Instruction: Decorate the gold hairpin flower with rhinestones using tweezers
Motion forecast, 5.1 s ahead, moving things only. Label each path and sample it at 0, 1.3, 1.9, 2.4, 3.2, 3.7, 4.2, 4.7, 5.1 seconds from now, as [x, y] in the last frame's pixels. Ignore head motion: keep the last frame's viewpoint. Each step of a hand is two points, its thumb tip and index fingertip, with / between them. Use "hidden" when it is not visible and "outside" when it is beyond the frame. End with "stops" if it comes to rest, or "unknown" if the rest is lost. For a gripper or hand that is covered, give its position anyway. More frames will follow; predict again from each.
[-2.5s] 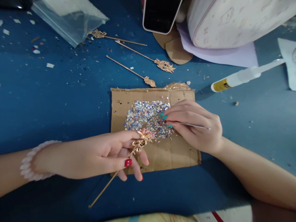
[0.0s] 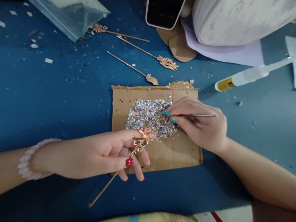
gold hairpin with pink flower: [139, 145] [136, 136] [136, 137] [137, 136] [137, 136] [137, 138] stops
metal tweezers: [191, 115] [190, 152] [184, 159] [184, 159] [199, 150] [196, 147] [197, 154] stops
left hand: [135, 161]/[150, 150] [140, 147]/[152, 138] [137, 147]/[148, 144] [138, 146]/[144, 149] [137, 147]/[149, 139] [140, 150]/[152, 137] [141, 150]/[152, 137] [141, 151]/[153, 136] [141, 152]/[154, 137]
right hand: [169, 113]/[162, 119] [167, 144]/[163, 151] [161, 152]/[160, 153] [163, 152]/[160, 155] [169, 153]/[166, 152] [167, 143]/[162, 143] [168, 143]/[162, 145] [168, 143]/[161, 146] [170, 142]/[164, 149]

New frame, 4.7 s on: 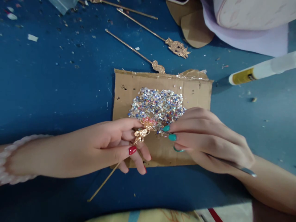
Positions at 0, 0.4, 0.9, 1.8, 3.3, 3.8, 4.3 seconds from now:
metal tweezers: [209, 155] [211, 155] [210, 156] [212, 154] [217, 148] [216, 156] [216, 157]
left hand: [143, 148]/[156, 132] [143, 149]/[158, 133] [146, 155]/[158, 134] [148, 163]/[156, 134] [149, 155]/[158, 132] [145, 146]/[156, 135] [145, 148]/[158, 133]
right hand: [174, 141]/[167, 145] [176, 140]/[169, 147] [175, 141]/[169, 146] [180, 139]/[170, 146] [182, 137]/[175, 145] [178, 142]/[173, 149] [179, 145]/[171, 148]

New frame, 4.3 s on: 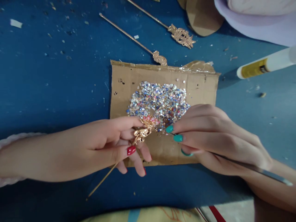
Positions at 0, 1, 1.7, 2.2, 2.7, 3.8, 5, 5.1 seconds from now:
metal tweezers: [223, 158] [214, 157] [213, 165] [213, 169] [211, 168] [208, 172] [204, 167] [204, 168]
left hand: [145, 147]/[159, 131] [137, 145]/[161, 131] [138, 148]/[161, 130] [138, 148]/[163, 127] [139, 149]/[163, 130] [141, 147]/[162, 132] [142, 148]/[165, 130] [141, 147]/[164, 129]
right hand: [182, 144]/[173, 148] [188, 157]/[176, 148] [184, 148]/[171, 149] [175, 147]/[167, 150] [176, 147]/[168, 150] [174, 154]/[166, 156] [171, 161]/[169, 151] [172, 162]/[168, 151]

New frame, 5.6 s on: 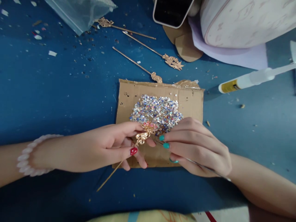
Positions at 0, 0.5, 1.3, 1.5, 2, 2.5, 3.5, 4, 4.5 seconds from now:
metal tweezers: [192, 161] [193, 161] [184, 173] [183, 175] [182, 176] [182, 176] [207, 155] [194, 142] [194, 142]
left hand: [141, 149]/[161, 132] [143, 148]/[159, 133] [144, 146]/[164, 132] [145, 148]/[165, 134] [144, 147]/[163, 134] [144, 147]/[162, 135] [137, 146]/[157, 131] [141, 146]/[154, 137] [141, 146]/[155, 135]
right hand: [169, 154]/[164, 151] [168, 154]/[165, 151] [174, 170]/[156, 160] [166, 163]/[156, 163] [167, 163]/[157, 167] [164, 164]/[155, 166] [184, 148]/[174, 147] [170, 138]/[166, 140] [170, 138]/[166, 140]

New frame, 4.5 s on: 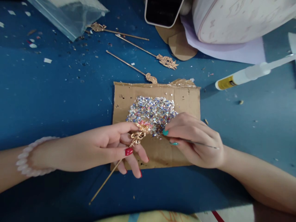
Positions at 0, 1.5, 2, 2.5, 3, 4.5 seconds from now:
metal tweezers: [190, 141] [190, 139] [192, 140] [189, 135] [186, 132] [190, 124]
left hand: [138, 148]/[152, 135] [139, 148]/[155, 133] [140, 148]/[154, 135] [140, 149]/[151, 143] [138, 149]/[153, 140] [140, 150]/[157, 135]
right hand: [166, 138]/[163, 141] [170, 133]/[163, 141] [172, 133]/[165, 145] [169, 129]/[161, 139] [165, 129]/[160, 137] [169, 124]/[166, 132]

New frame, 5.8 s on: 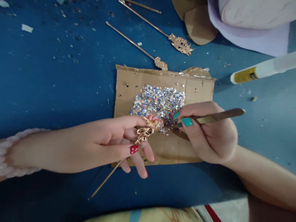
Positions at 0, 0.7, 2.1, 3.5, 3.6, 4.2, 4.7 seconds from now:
metal tweezers: [204, 120] [202, 118] [201, 128] [211, 130] [211, 129] [211, 133] [209, 132]
left hand: [147, 151]/[163, 130] [148, 158]/[162, 129] [146, 157]/[163, 130] [146, 151]/[162, 126] [148, 152]/[162, 125] [147, 152]/[161, 127] [145, 149]/[160, 132]
right hand: [178, 119]/[173, 124] [178, 117]/[171, 126] [172, 128]/[169, 135] [180, 125]/[171, 131] [181, 124]/[171, 130] [181, 125]/[170, 134] [181, 124]/[173, 135]

